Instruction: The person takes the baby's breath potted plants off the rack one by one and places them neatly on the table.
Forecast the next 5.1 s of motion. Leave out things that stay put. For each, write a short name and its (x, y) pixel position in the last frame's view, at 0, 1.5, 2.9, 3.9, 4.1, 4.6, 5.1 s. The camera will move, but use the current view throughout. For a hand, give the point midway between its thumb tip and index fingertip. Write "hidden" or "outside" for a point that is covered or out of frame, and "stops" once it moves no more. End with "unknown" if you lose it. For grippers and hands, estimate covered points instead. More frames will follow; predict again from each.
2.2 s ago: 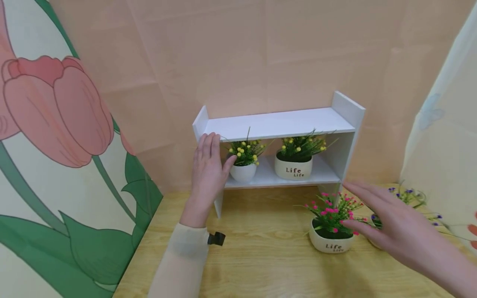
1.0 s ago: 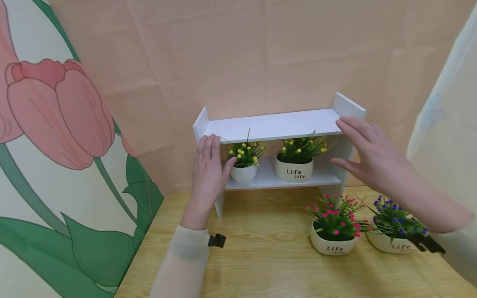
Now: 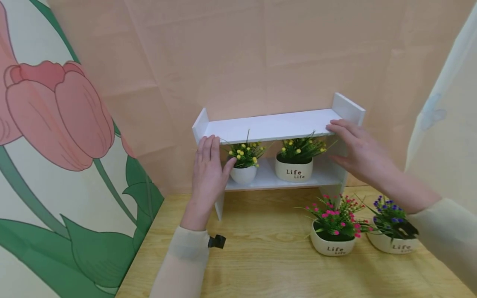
left hand: (235, 148) (230, 163) (246, 164) (248, 160) (249, 160) (251, 162) (252, 169)

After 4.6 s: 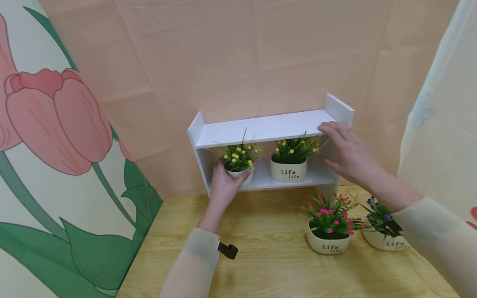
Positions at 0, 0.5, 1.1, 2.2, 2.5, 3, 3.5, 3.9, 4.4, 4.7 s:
yellow flowers in small round white pot: (238, 168) (238, 172) (238, 181) (267, 212) (273, 218) (279, 225) (280, 228) stops
left hand: (246, 163) (247, 170) (247, 181) (274, 213) (280, 219) (286, 224) (287, 227) stops

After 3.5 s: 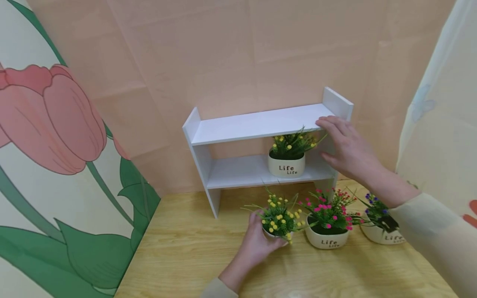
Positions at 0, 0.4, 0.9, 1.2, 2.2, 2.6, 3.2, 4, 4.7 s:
left hand: (286, 224) (286, 225) (287, 226) (285, 225) (268, 220) (264, 214) (266, 190) (278, 162) (287, 152)

